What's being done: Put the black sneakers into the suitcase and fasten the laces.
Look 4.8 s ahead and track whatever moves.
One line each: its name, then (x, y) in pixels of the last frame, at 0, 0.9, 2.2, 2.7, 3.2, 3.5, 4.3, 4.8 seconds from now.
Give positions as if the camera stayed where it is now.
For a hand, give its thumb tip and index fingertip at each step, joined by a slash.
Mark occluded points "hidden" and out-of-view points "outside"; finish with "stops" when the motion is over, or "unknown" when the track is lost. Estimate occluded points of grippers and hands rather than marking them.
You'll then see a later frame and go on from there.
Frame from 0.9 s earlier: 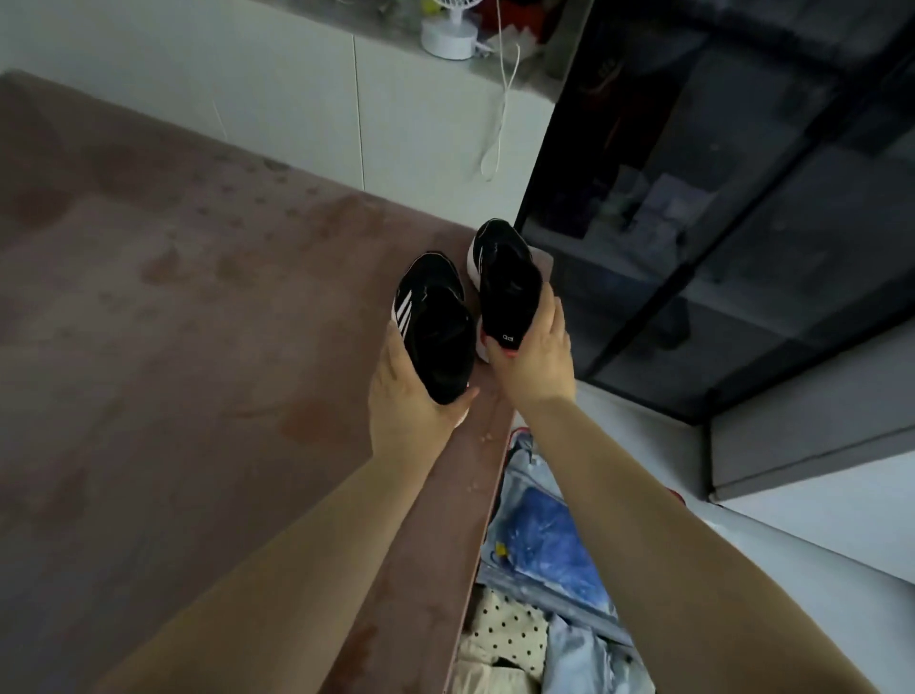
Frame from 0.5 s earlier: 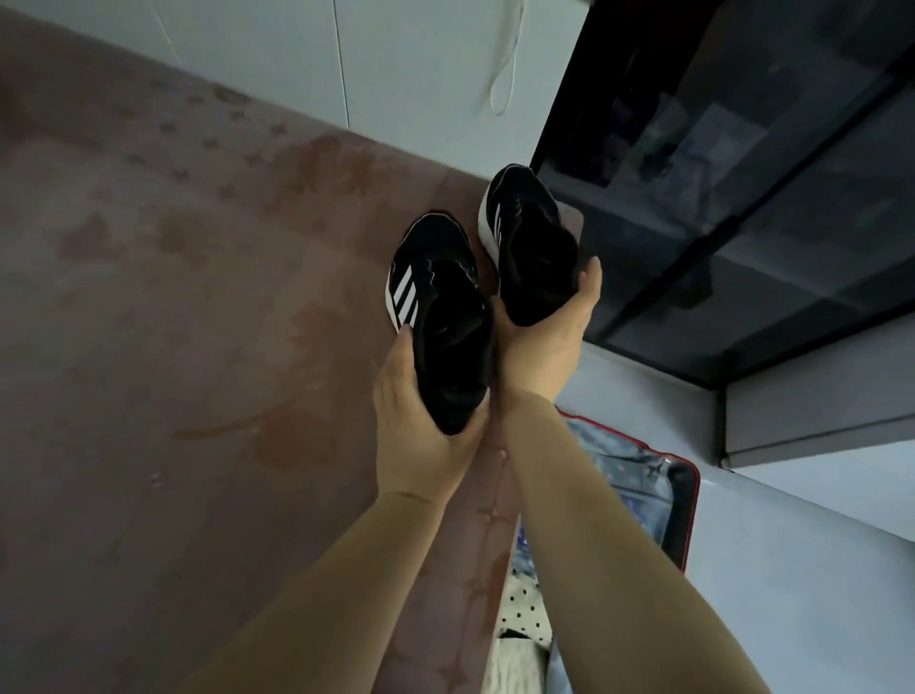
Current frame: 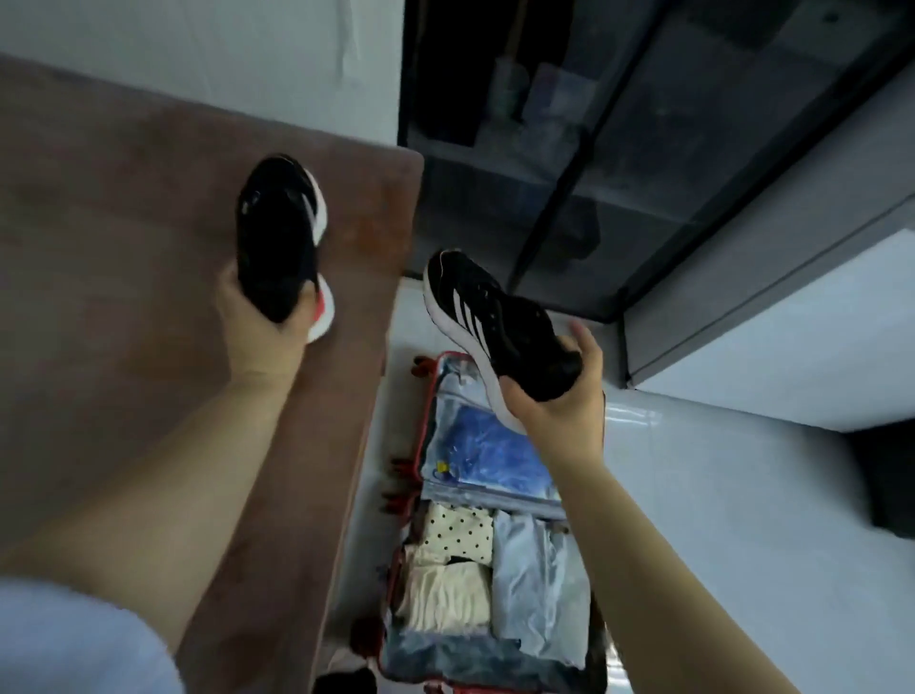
black sneaker with white stripes: (282, 243) (454, 657) stops
black sneaker with white stripes: (497, 336) (552, 675) (533, 659) stops
grey strap with buckle: hidden (428, 546) hidden (412, 569) (436, 562) stops
grey strap with buckle: hidden (625, 628) (624, 617) (604, 588) (558, 601) (547, 606) stops
left hand: (311, 281)/(247, 264) (447, 650)/(426, 630) unknown
right hand: (504, 381)/(564, 321) outside/(577, 656) (603, 614)/(597, 626) (597, 589)/(596, 604) (508, 604)/(498, 598) (482, 618)/(480, 608) (480, 593)/(476, 580) (478, 589)/(467, 589)

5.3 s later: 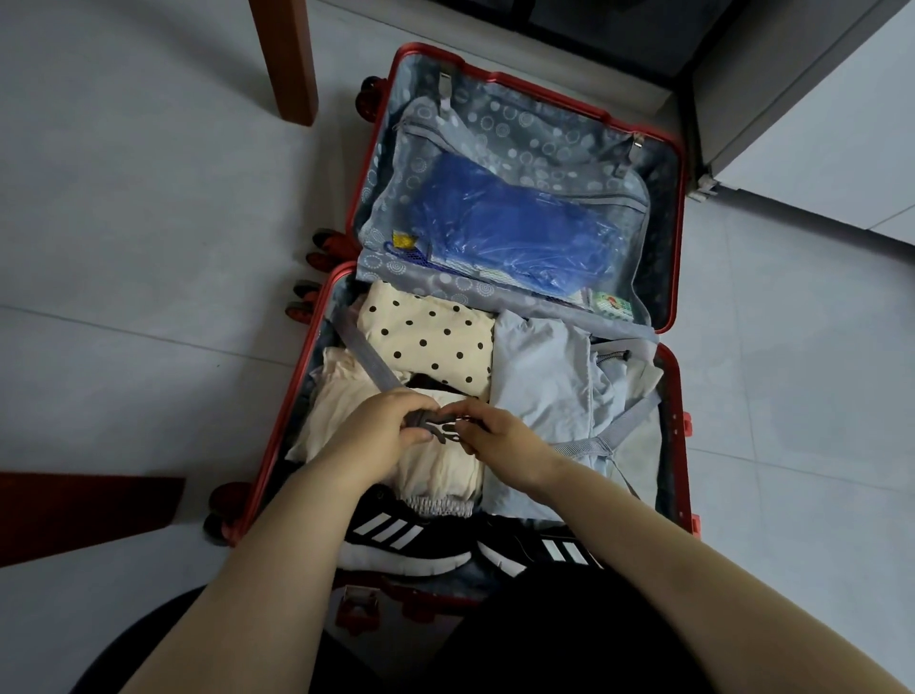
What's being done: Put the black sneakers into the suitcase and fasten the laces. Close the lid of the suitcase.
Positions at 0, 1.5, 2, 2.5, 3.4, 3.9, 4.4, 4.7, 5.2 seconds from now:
red suitcase lid: (515, 193) (515, 193) (515, 193) (538, 206) (649, 172) (616, 336) (515, 448) (498, 441) (509, 437)
grey strap with buckle: (382, 375) (392, 404) (392, 404) (392, 404) (392, 404) hidden hidden hidden hidden
grey strap with buckle: (593, 446) (565, 450) (565, 450) (565, 450) (565, 450) (565, 450) hidden hidden hidden
left hand: (429, 430)/(439, 399) (467, 451)/(436, 385) (582, 387)/(573, 327) (610, 330)/(586, 283) outside (756, 496)/(717, 348) (494, 683)/(490, 523) (458, 677)/(454, 534) (467, 603)/(468, 516)
right hand: (458, 420)/(436, 416) (665, 491)/(664, 425) (684, 378)/(679, 337) (665, 258)/(657, 271) (819, 352)/(806, 315) outside outside/(680, 542) (637, 684)/(630, 567) (655, 687)/(627, 572)

